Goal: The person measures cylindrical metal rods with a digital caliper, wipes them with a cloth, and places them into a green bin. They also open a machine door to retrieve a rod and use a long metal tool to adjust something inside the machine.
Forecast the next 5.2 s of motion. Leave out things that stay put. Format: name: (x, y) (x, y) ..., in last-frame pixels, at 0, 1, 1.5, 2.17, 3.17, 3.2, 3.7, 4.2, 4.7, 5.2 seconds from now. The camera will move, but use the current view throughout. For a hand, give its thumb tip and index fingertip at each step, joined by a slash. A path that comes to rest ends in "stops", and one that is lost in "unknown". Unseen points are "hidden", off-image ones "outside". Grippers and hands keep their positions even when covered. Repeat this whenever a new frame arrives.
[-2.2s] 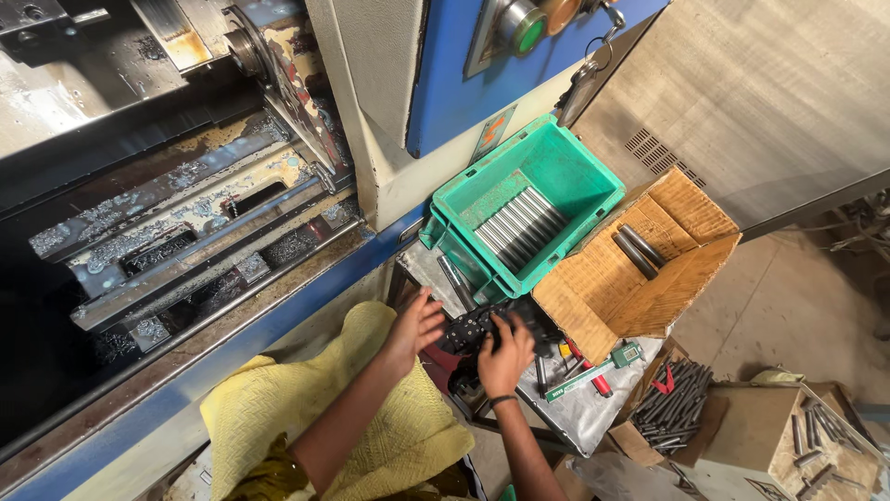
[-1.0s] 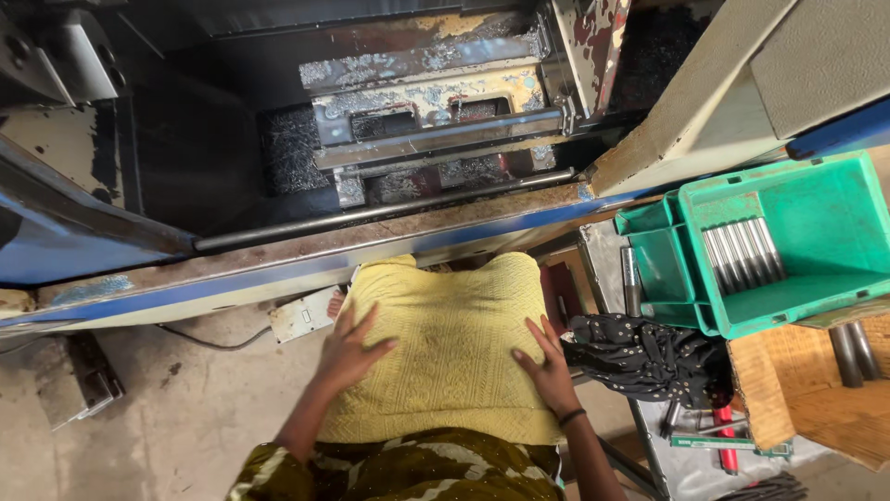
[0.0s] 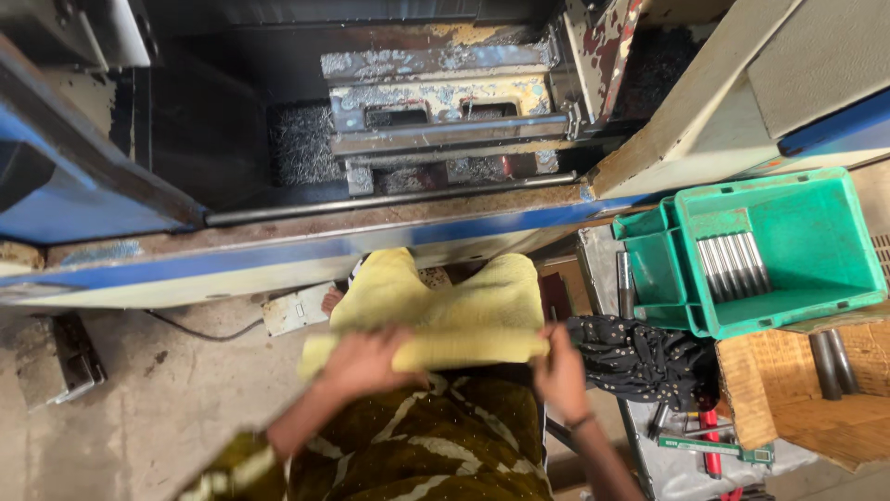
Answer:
yellow towel: (434, 323) (469, 262) (465, 305) (439, 335) (430, 343) (430, 343) (450, 313) stops
dark steel rod: (825, 366) (825, 366) (825, 366) (825, 366) (825, 366) (825, 366) (825, 366) (773, 327) (742, 304) (780, 287)
left hand: (421, 371)/(407, 329) (381, 251)/(391, 238) (352, 311)/(379, 302) (414, 359)/(410, 334) (394, 283)/(381, 258) (392, 281)/(379, 257) (569, 328)/(572, 299) (701, 355)/(709, 330) (699, 355)/(703, 339) (663, 313)/(673, 307)
right hand: (530, 349)/(534, 334) (599, 267)/(593, 241) (609, 365)/(594, 343) (495, 366)/(500, 347) (472, 319)/(487, 286) (473, 319)/(489, 286) (676, 350)/(678, 332) (800, 270)/(813, 285) (764, 305)/(767, 307) (797, 289)/(820, 276)

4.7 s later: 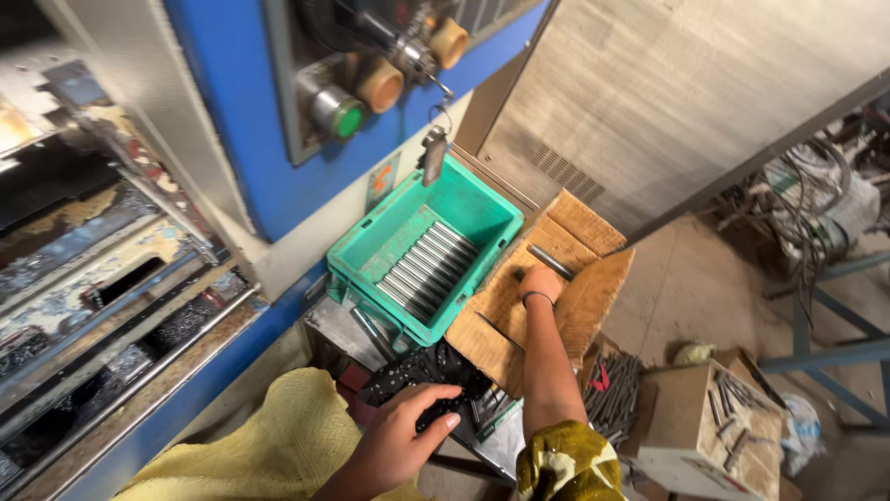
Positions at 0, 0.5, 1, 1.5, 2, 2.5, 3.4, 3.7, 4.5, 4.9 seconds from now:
dark steel rod: (521, 276) (473, 319) (205, 499) (247, 410) (227, 432) (237, 430) outside outside outside outside
left hand: (451, 418)/(452, 394) (367, 437)/(380, 417) outside outside/(67, 488) outside/(201, 488) outside/(208, 483) outside unknown
right hand: (530, 273)/(534, 272) (468, 329)/(471, 313) outside/(158, 500) (245, 420)/(229, 385) (248, 413)/(201, 409) (260, 407)/(224, 407) outside outside outside outside

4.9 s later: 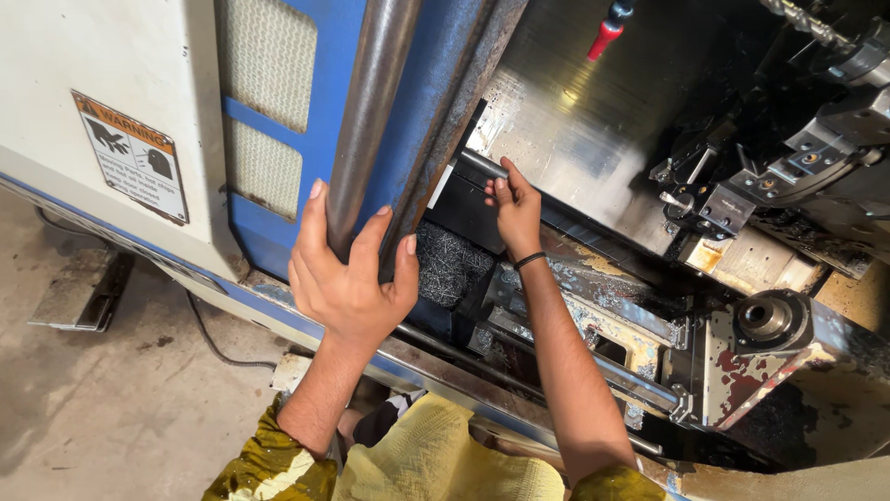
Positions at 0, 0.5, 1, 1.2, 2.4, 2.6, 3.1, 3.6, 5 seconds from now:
blue sliding machine door: (327, 132) (327, 132) (327, 132) (328, 130) (489, 176) (556, 184) (629, 167) (629, 179) (478, 264)
left hand: (403, 229)/(379, 208) (403, 223)/(379, 203) (405, 220)/(379, 200) (404, 220)/(378, 197) (658, 466)/(704, 470) (727, 494)/outside (784, 488)/(807, 488) (775, 479)/(799, 477) outside
right hand: (498, 180)/(502, 159) (501, 168)/(499, 173) (488, 176)/(495, 161) (488, 177)/(495, 161) outside outside outside outside outside

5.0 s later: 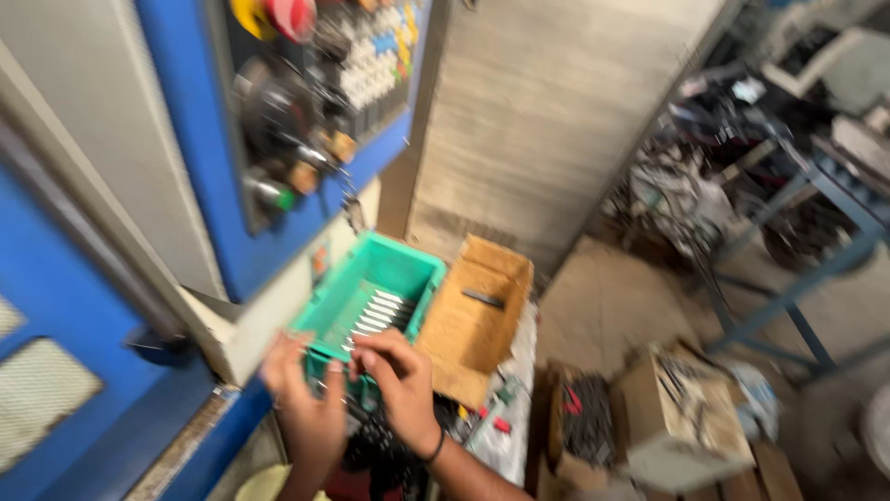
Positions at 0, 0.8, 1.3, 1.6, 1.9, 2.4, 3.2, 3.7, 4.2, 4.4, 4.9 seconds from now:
black dotted cloth: (378, 448) (378, 448) (378, 448) (378, 448) (378, 448) (378, 448) (443, 439) outside outside outside outside
shiny steel rod: (373, 401) (373, 401) (373, 401) (373, 401) (373, 401) (373, 401) (373, 401) (373, 401) (389, 395) (386, 393) outside
left hand: (334, 365)/(305, 339) (529, 447)/(553, 432) outside/(597, 481) outside/(607, 491) outside/(497, 473) outside/(349, 493) (395, 460)/(393, 452) outside/(367, 497) outside outside outside
right hand: (367, 355)/(356, 344) (581, 450)/(574, 438) (608, 498)/(605, 486) outside/(607, 497) (512, 490)/(502, 484) (382, 471)/(380, 469) (459, 436)/(455, 421) outside (402, 411)/(419, 405) (402, 410)/(420, 404) outside

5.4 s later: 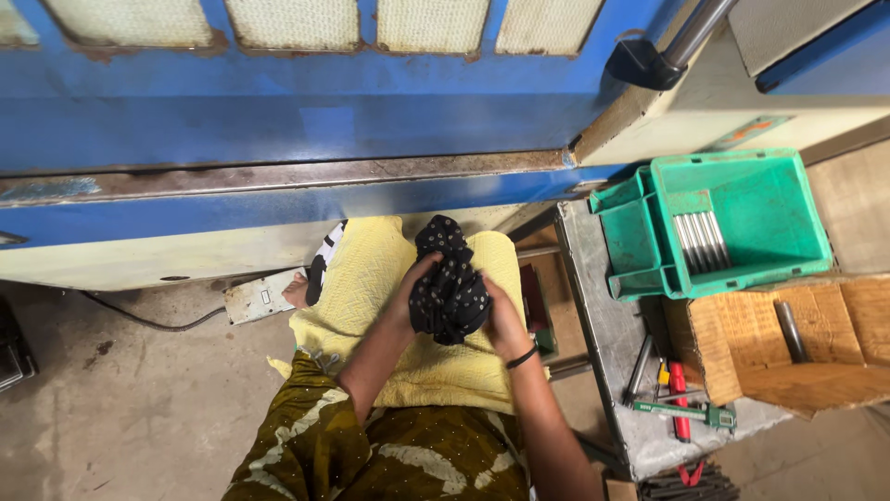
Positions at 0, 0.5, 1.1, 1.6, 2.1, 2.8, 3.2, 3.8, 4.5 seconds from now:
black dotted cloth: (448, 281) (418, 292) (444, 385) (455, 368) (481, 280) (458, 299) (455, 319) (450, 341) (449, 338)
left hand: (436, 254)/(457, 261) (410, 272)/(420, 269) (471, 359)/(464, 375) (471, 341)/(473, 354) (476, 257)/(471, 265) (456, 265)/(455, 275) (450, 294)/(464, 304) (455, 315)/(460, 317) (466, 325)/(477, 296)
right hand: (484, 275)/(465, 271) (408, 341)/(413, 307) (419, 394)/(398, 399) (430, 394)/(404, 394) (427, 306)/(427, 288) (424, 321)/(425, 299) (443, 323)/(441, 310) (428, 343)/(420, 335) (438, 333)/(434, 312)

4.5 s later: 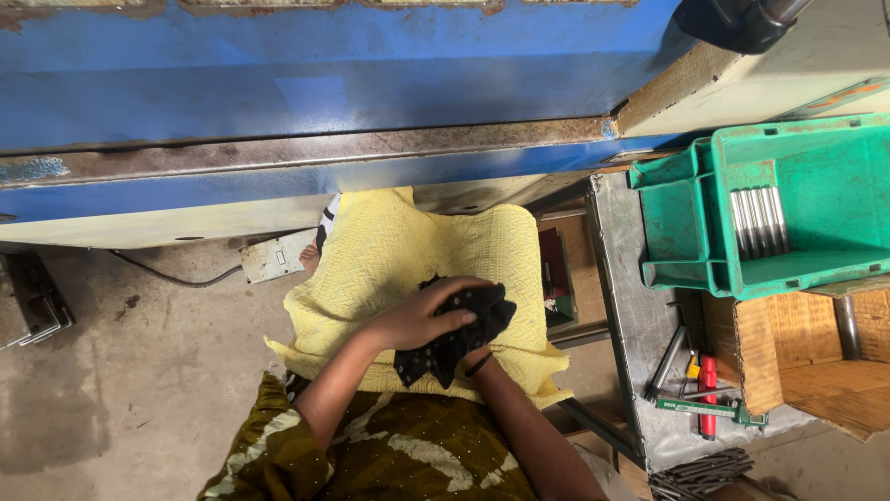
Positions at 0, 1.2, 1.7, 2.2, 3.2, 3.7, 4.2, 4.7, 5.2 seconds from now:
black dotted cloth: (456, 330) (467, 327) (433, 354) (441, 274) (447, 291) (439, 292) (462, 311) (460, 302) (455, 314)
shiny steel rod: hidden hidden hidden hidden (451, 288) (479, 287) (515, 300) (559, 330) (501, 278)
left hand: (474, 319)/(488, 286) (465, 328)/(467, 304) (455, 319)/(472, 319) (429, 242)/(448, 249) (432, 261)/(452, 255) (433, 279)/(454, 260) (442, 268)/(467, 267) (431, 264)/(448, 258) (439, 263)/(463, 263)
right hand: (448, 314)/(445, 291) (452, 318)/(444, 305) (439, 398)/(423, 382) (442, 310)/(444, 292) (446, 300)/(455, 266) (466, 299)/(477, 280) (520, 312)/(530, 284) (584, 309)/(573, 280) (506, 290)/(517, 261)

